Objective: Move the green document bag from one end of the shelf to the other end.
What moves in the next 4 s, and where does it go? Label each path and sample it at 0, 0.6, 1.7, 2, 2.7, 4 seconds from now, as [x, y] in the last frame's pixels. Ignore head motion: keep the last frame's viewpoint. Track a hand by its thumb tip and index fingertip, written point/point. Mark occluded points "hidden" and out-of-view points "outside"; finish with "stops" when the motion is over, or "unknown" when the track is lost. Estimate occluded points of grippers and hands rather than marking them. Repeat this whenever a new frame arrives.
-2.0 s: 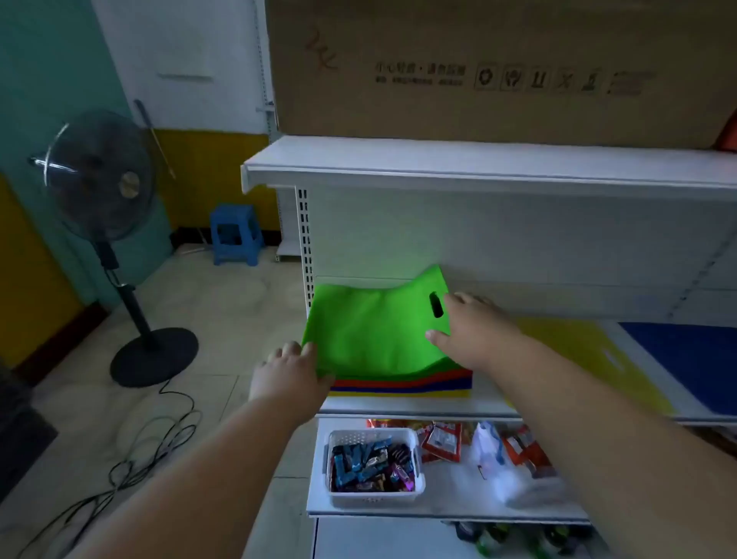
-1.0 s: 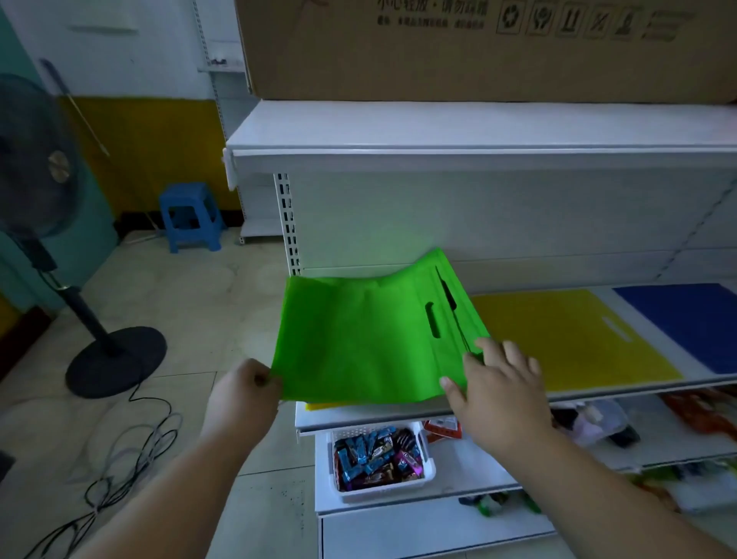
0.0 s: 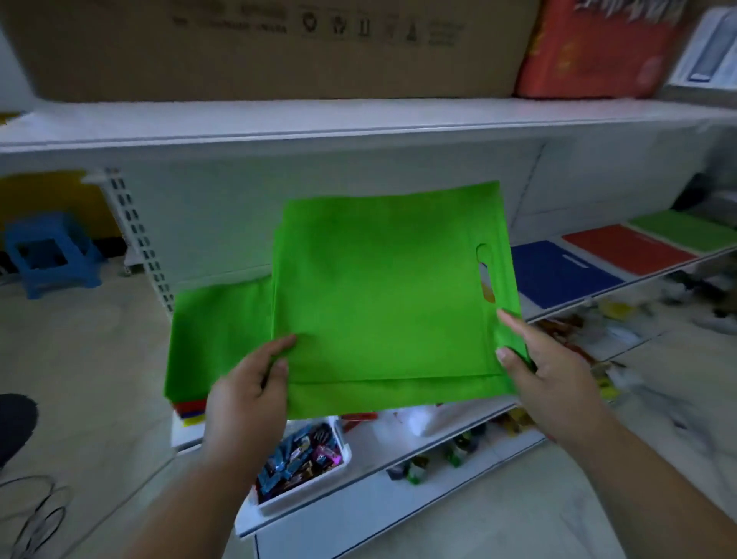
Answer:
green document bags: [391, 300] [678, 274] outside [731, 206] [697, 229] hidden
left hand: [280, 362]/[294, 334] [580, 283]/[592, 267] [718, 220]/[714, 212] [703, 213]/[703, 206] [704, 242]/[684, 235] [689, 377]/[666, 366]
right hand: [498, 351]/[496, 305] outside outside outside outside/[728, 227] [696, 271]/[656, 248]

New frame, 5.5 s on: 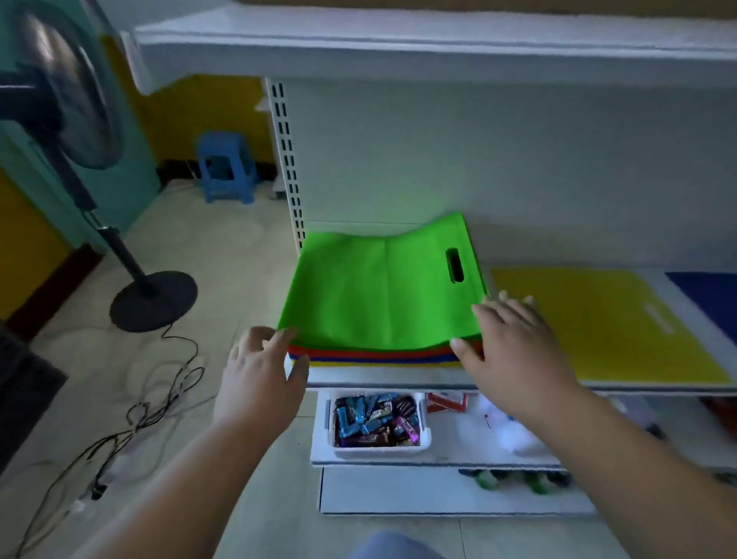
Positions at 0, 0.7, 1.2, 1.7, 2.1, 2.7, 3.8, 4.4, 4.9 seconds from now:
green document bags: [383, 290] [364, 321] [615, 326] outside outside outside outside outside outside
left hand: [300, 354]/[295, 328] [245, 354]/[266, 349] [489, 351]/[530, 314] outside outside outside outside outside outside
right hand: [453, 336]/[477, 309] [428, 380]/[426, 340] outside outside outside outside outside outside outside

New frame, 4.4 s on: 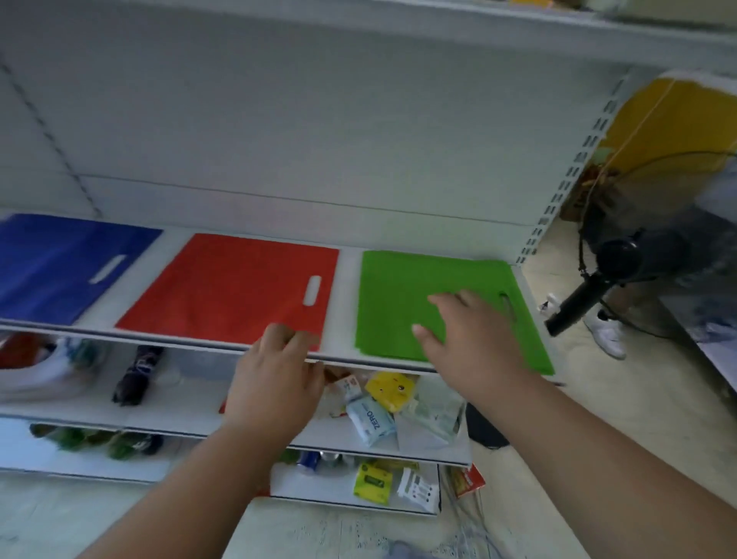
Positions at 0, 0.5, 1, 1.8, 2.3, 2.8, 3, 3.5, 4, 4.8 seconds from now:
left hand: [315, 369]/[313, 348] outside outside outside outside outside outside outside outside outside
right hand: [415, 322]/[430, 294] outside outside outside outside outside outside outside outside outside

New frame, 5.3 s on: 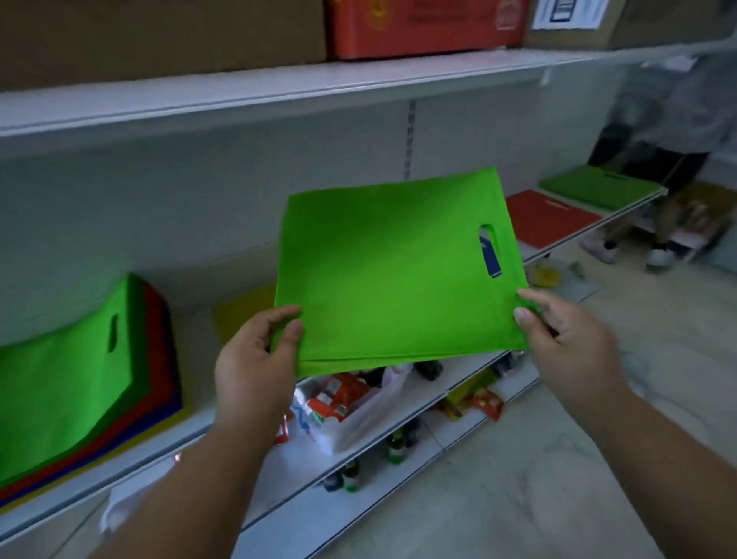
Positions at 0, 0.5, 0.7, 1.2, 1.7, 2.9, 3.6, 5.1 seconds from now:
green document bags: [397, 274] [553, 237] [611, 220] [655, 163] [606, 171] [590, 187] stops
left hand: [297, 323]/[299, 311] [490, 221]/[495, 221] [556, 200]/[557, 204] [627, 174]/[620, 167] [601, 166]/[594, 161] [630, 211]/[612, 204] [564, 368]/[533, 370] outside
right hand: [517, 314]/[514, 289] [657, 246]/[647, 233] [709, 227]/[707, 216] [734, 187]/outside [673, 164]/[667, 155] [641, 170]/[624, 163] [552, 270]/[519, 259] [76, 399]/[107, 355]

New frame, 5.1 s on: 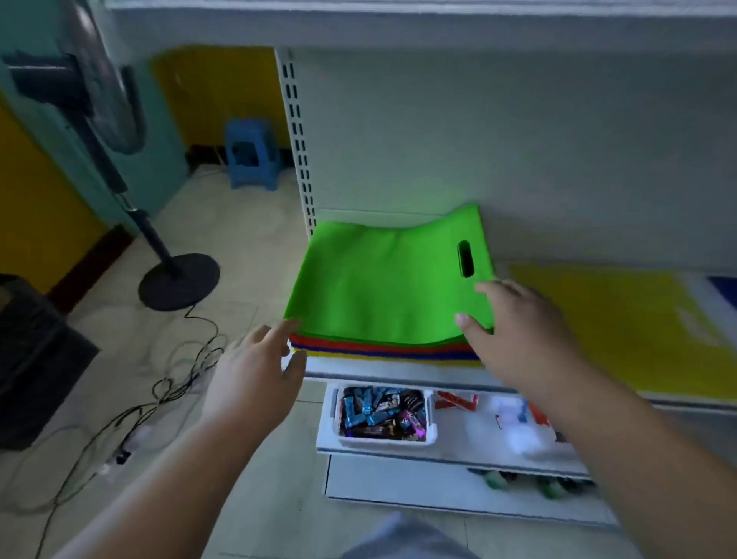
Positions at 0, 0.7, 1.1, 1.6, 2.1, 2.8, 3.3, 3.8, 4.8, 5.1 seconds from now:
green document bags: [389, 282] [366, 299] [363, 303] [679, 308] outside outside outside outside outside hidden
left hand: [300, 345]/[301, 315] [253, 316]/[261, 301] [249, 313]/[262, 301] [494, 316]/[508, 293] outside outside outside outside outside outside
right hand: [458, 313]/[478, 283] [440, 357]/[465, 326] [447, 357]/[450, 310] outside outside outside outside outside outside outside

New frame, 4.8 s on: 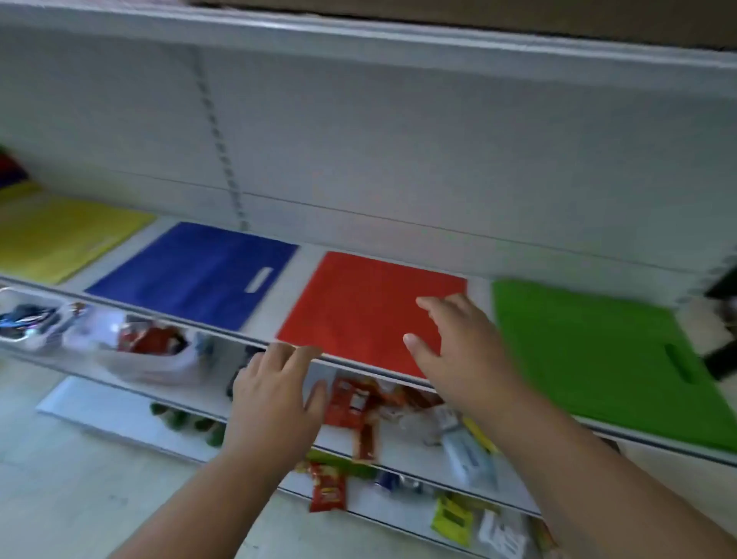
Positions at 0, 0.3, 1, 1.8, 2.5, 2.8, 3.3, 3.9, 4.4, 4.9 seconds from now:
green document bags: outside outside outside outside outside outside outside outside outside [35, 295]
left hand: [320, 382]/[316, 352] outside outside outside outside outside outside outside outside outside
right hand: [407, 335]/[418, 299] [79, 304]/[102, 259] outside outside outside outside outside outside outside outside

